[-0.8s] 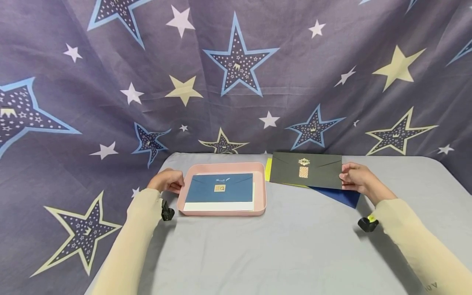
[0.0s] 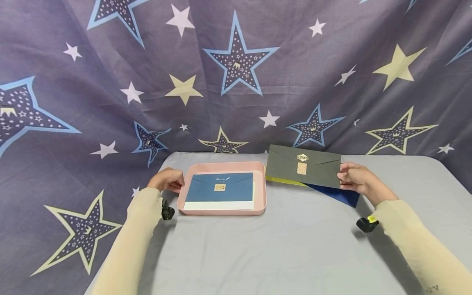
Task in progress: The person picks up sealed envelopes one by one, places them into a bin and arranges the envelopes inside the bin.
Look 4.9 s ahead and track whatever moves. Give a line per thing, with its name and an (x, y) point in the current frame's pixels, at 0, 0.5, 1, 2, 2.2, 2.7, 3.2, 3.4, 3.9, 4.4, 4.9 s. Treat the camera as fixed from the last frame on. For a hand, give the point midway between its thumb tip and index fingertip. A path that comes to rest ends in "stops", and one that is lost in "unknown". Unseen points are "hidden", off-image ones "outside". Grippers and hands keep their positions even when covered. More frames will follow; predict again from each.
dark green envelope: (303, 166) (287, 169) (271, 175) (261, 181) (259, 181) (255, 180) (250, 179) (249, 178) (244, 178) (239, 178) (233, 179)
right hand: (330, 174) (315, 174) (299, 175) (285, 175) (283, 175) (278, 174) (272, 172) (270, 171) (265, 170) (260, 169) (254, 171)

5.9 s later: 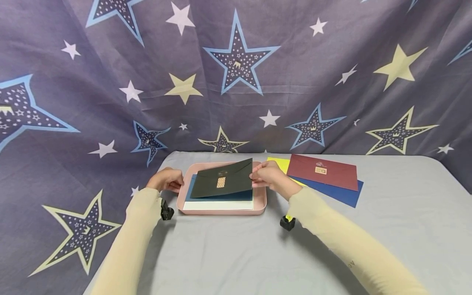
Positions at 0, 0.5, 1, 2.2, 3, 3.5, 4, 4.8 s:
right hand: (245, 174) (246, 175) (246, 177) (245, 178) (247, 178) (254, 173) (280, 164) (322, 162)

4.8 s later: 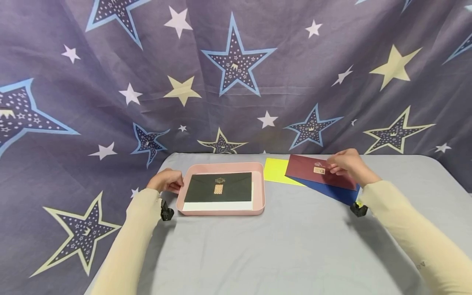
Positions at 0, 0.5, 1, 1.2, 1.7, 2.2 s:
right hand: (320, 162) (334, 170) (341, 173) (339, 175) stops

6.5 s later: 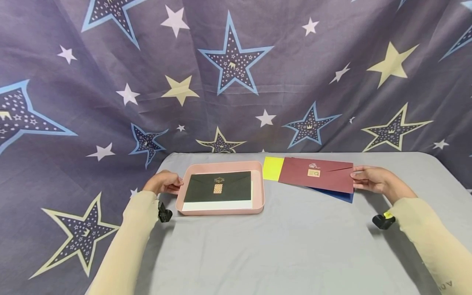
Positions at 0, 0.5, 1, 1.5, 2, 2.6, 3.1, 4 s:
maroon envelope: hidden hidden hidden (304, 168) (299, 168) (290, 167) (282, 169) (269, 175)

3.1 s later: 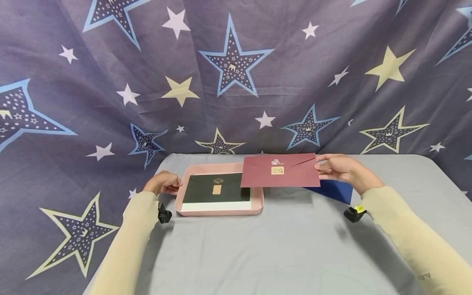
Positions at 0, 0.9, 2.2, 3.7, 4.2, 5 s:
maroon envelope: (280, 170) (268, 176) (254, 179) (237, 183) (231, 183) (226, 183)
right hand: (305, 164) (291, 166) (274, 165) (259, 174) (254, 175) (250, 176)

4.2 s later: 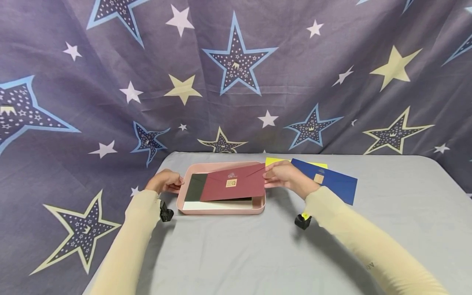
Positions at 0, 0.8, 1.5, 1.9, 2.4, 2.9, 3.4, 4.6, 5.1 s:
maroon envelope: (234, 182) (229, 182) (225, 185) (221, 188) stops
right hand: (257, 174) (253, 175) (250, 177) (248, 179) (247, 180) (248, 180) (258, 176) (322, 168) unknown

